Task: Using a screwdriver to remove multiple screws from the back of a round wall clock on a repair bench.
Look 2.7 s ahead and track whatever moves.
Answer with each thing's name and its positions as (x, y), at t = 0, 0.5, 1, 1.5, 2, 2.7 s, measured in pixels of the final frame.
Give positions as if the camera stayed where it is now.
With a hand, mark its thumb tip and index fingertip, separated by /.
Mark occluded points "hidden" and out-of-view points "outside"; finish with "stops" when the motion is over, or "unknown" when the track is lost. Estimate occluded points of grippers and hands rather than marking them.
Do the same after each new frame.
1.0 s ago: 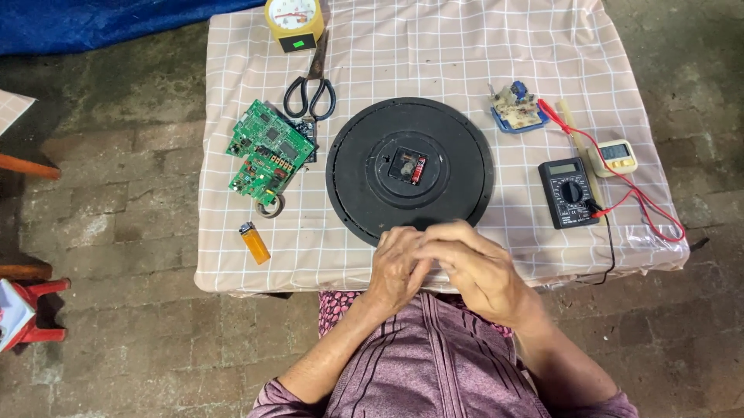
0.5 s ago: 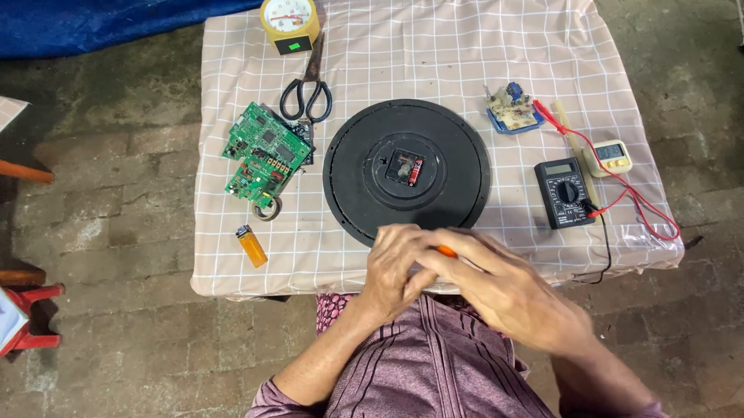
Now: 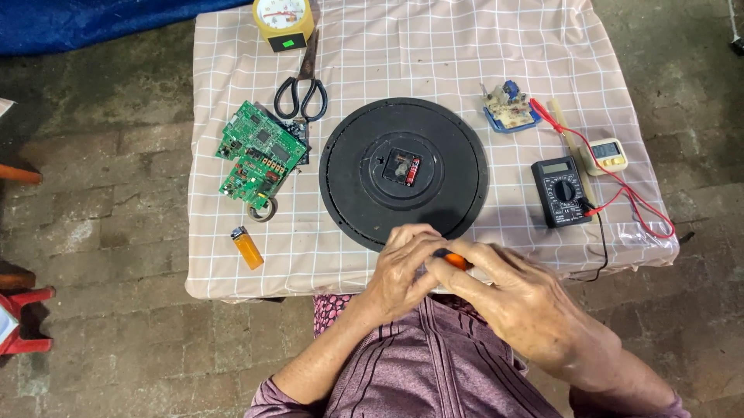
screwdriver with orange and dark blue handle: (453, 260) (441, 270) (449, 262) (445, 265) (442, 255) (451, 243)
right hand: (466, 277)/(430, 267) (437, 283)/(447, 263) (428, 276)/(473, 270) (429, 280)/(461, 262) (459, 286)/(418, 268) (438, 253)/(480, 246)

